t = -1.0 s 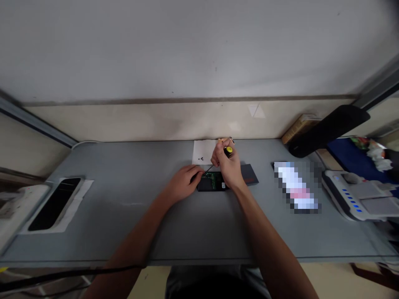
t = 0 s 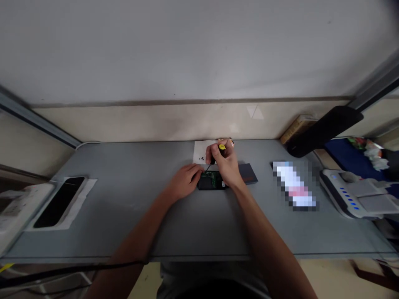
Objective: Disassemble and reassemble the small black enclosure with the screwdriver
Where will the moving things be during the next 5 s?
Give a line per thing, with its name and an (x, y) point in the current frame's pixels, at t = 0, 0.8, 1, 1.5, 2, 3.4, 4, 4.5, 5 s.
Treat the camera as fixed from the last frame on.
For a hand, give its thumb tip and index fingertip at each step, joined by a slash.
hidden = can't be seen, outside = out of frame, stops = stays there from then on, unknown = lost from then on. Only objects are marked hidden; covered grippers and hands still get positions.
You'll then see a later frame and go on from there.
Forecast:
black and yellow screwdriver: (214, 159) (213, 157) (218, 159) (215, 158) (217, 159) (252, 149) (238, 175) (255, 163) (224, 156)
black enclosure cover with red lettering: (247, 174) (247, 174) (247, 174) (247, 174) (247, 174) (247, 174) (229, 178) (221, 179) (221, 176)
left hand: (199, 171)/(205, 174) (200, 172)/(205, 174) (200, 172)/(205, 174) (199, 173)/(206, 173) (194, 176)/(205, 173) (193, 176)/(205, 169) (204, 191)/(207, 169) (207, 192)/(211, 167) (210, 185)/(209, 173)
right hand: (214, 145)/(216, 149) (223, 138)/(215, 144) (218, 141)/(223, 148) (215, 143)/(218, 149) (215, 143)/(220, 150) (234, 147)/(232, 144) (235, 189)/(224, 171) (247, 152)/(232, 151) (232, 147)/(224, 156)

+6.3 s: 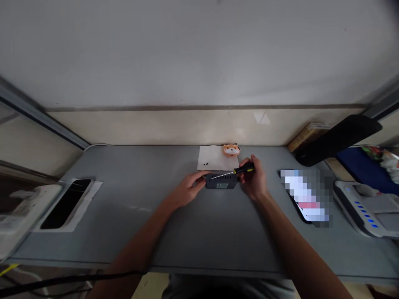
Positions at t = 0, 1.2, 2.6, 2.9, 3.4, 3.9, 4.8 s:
black and yellow screwdriver: (239, 170) (230, 164) (254, 170) (252, 170) (252, 169) (254, 162) (253, 163)
left hand: (206, 181)/(214, 176) (196, 181)/(205, 177) (219, 182)/(223, 181) (219, 182)/(224, 179) (218, 183)/(224, 180) (216, 183)/(226, 184) (210, 180)/(209, 178)
right hand: (250, 153)/(241, 167) (238, 154)/(229, 163) (266, 149)/(260, 165) (263, 148)/(257, 166) (262, 149)/(257, 166) (268, 146)/(255, 160) (268, 148)/(256, 160)

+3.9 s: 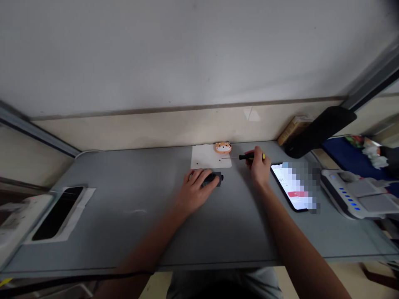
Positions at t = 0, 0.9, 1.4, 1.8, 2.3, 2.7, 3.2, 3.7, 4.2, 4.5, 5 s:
black and yellow screwdriver: (244, 157) (243, 158) (245, 158) (241, 160) (229, 165) (230, 166) (220, 163) (217, 165) (223, 164) (229, 162) (238, 164)
small black enclosure body with circuit board: (212, 179) (213, 183) (213, 183) (214, 178) (214, 178) (213, 178) (217, 178) (217, 184) (219, 184) (217, 180) (214, 180)
black enclosure cover with red lettering: (212, 176) hidden hidden (214, 177) (213, 177) (213, 177) (217, 178) (218, 188) (220, 187) (217, 180) (214, 180)
tiny black screw: (198, 163) (198, 163) (198, 163) (198, 163) (198, 163) (198, 163) (198, 163) (199, 162) (205, 158) (208, 157) (211, 170)
left hand: (208, 180)/(218, 181) (203, 178)/(203, 177) (206, 196)/(207, 173) (200, 171)/(199, 185) (192, 172)/(199, 172) (193, 177)/(204, 176) (197, 183)/(210, 172) (199, 186)/(208, 181) (210, 189)/(210, 177) (205, 186)/(205, 175) (203, 186)/(202, 174)
right hand: (256, 141)/(245, 155) (256, 143)/(246, 155) (258, 143)/(249, 154) (254, 144)/(248, 156) (237, 151)/(232, 162) (238, 151)/(233, 162) (226, 153)/(221, 162) (221, 159)/(218, 165) (229, 158)/(223, 164) (239, 154)/(231, 161) (249, 150)/(245, 160)

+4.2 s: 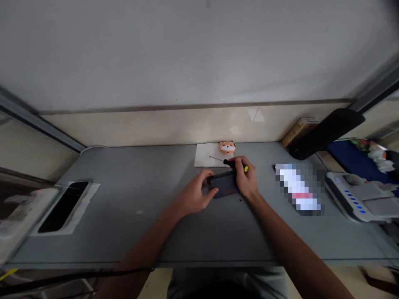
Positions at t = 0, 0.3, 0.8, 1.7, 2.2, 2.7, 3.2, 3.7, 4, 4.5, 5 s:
black and yellow screwdriver: (229, 163) (235, 161) (244, 164) (236, 166) (239, 165) (271, 196) (273, 181) (263, 178) stops
black enclosure cover with red lettering: (224, 186) (221, 179) (219, 178) (219, 179) (219, 178) (219, 179) (223, 180) stops
tiny black screw: (241, 200) (241, 200) (241, 200) (241, 200) (241, 200) (242, 200) (238, 176) (235, 173) hidden hidden hidden
tiny black screw: (210, 157) (213, 155) (215, 168) hidden hidden hidden hidden hidden hidden hidden hidden
left hand: (215, 188)/(214, 175) (209, 184)/(210, 174) (207, 184)/(207, 172) (208, 181)/(209, 175) (206, 179)/(209, 177) (202, 175)/(207, 176) (212, 177)/(218, 175) (223, 175)/(229, 173) (226, 177)/(232, 173) stops
right hand: (235, 157)/(228, 163) (245, 153)/(236, 160) (255, 149)/(251, 160) (244, 154)/(239, 164) (251, 150)/(245, 161) (282, 180)/(274, 193) (291, 170)/(279, 180) (284, 166)/(268, 176) (283, 168)/(269, 176) (277, 173)/(268, 179) (279, 173)/(269, 179)

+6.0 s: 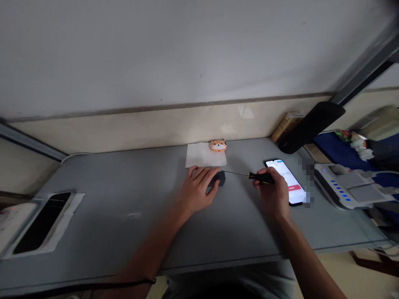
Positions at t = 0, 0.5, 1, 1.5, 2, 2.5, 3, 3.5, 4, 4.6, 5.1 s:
black and yellow screwdriver: (253, 176) (252, 176) (252, 177) (255, 176) (255, 176) (262, 178) (249, 195) (228, 198) (237, 187) (234, 189) (225, 190)
small black enclosure body with circuit board: (216, 179) (217, 179) (216, 179) (217, 178) (216, 180) (210, 177) (212, 179) (212, 180) (192, 179) (192, 186) (182, 178)
black enclosure cover with red lettering: (216, 179) (217, 179) (216, 179) (217, 178) (216, 180) (210, 179) (212, 180) (212, 181) (192, 180) (192, 186) (182, 177)
left hand: (216, 179)/(222, 171) (216, 179)/(222, 173) (217, 178)/(222, 174) (215, 179)/(222, 174) (213, 180)/(222, 173) (201, 178)/(201, 171) (202, 174)/(204, 174) (201, 174)/(204, 173) (184, 173)/(186, 175) (187, 198)/(187, 178) (178, 183)/(176, 175)
right hand: (268, 169)/(259, 175) (267, 169)/(257, 174) (267, 169)/(258, 176) (269, 169)/(261, 175) (270, 169)/(263, 174) (279, 174)/(267, 179) (261, 185)/(249, 197) (235, 193)/(228, 200) (245, 180)/(236, 189) (242, 184)/(233, 191) (229, 191)/(222, 191)

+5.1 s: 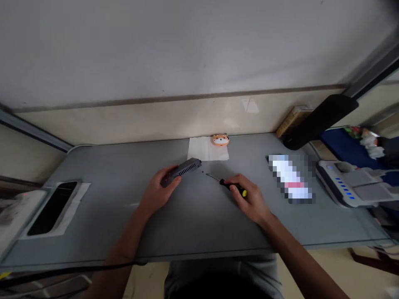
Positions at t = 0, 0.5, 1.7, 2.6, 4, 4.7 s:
black and yellow screwdriver: (226, 184) (233, 179) (252, 179) (254, 179) (248, 188) (250, 188)
small black enclosure body with circuit board: (183, 171) (187, 171) (211, 174) stops
black enclosure cover with red lettering: (183, 170) (187, 170) (211, 170) (211, 170) hidden hidden
left hand: (179, 175)/(177, 168) (179, 174)/(180, 172) (205, 178)/(212, 170) (208, 182)/(220, 175) (194, 172)/(200, 166) (198, 175)/(204, 173)
right hand: (229, 185)/(223, 185) (244, 177)/(234, 181) (271, 171)/(258, 180) (274, 174)/(262, 180) (263, 180)/(247, 189) (265, 180)/(248, 189)

